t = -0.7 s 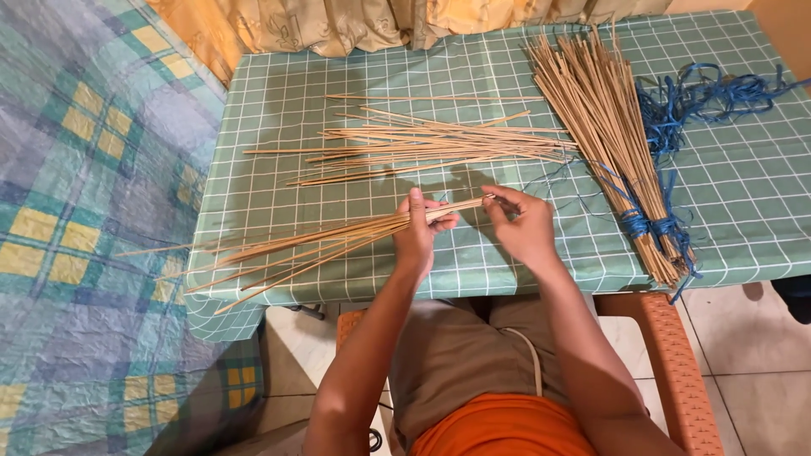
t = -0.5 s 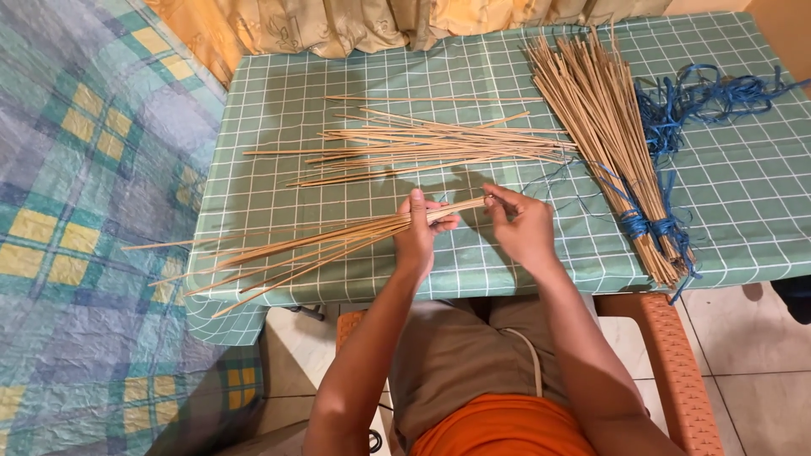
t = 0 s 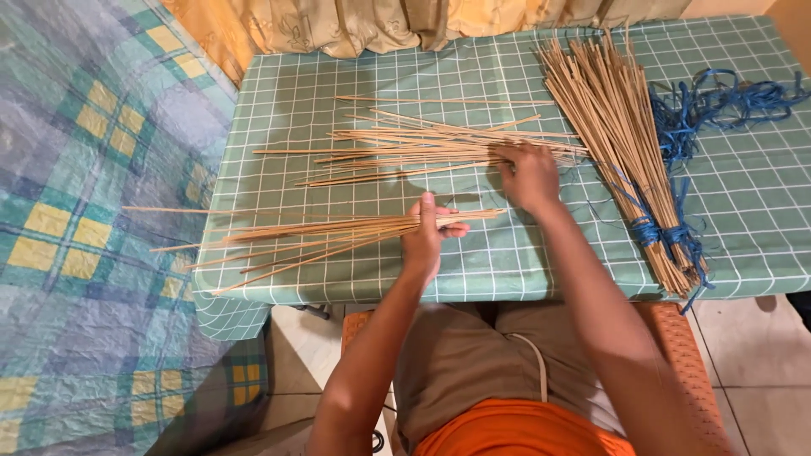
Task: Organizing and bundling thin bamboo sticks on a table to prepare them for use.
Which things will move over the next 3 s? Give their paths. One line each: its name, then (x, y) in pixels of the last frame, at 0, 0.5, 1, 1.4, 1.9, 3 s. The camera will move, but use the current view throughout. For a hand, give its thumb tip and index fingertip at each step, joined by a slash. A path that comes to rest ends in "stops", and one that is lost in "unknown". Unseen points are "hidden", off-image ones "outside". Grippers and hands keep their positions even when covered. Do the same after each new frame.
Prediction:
single thin bamboo stick: hidden (441, 136) (387, 209) (392, 216) (393, 214) hidden
right hand: (501, 165)/(494, 153) (510, 152)/(507, 151) (474, 213)/(468, 220) (482, 209)/(481, 192) (520, 214)/(521, 191) (514, 171)/(510, 155)

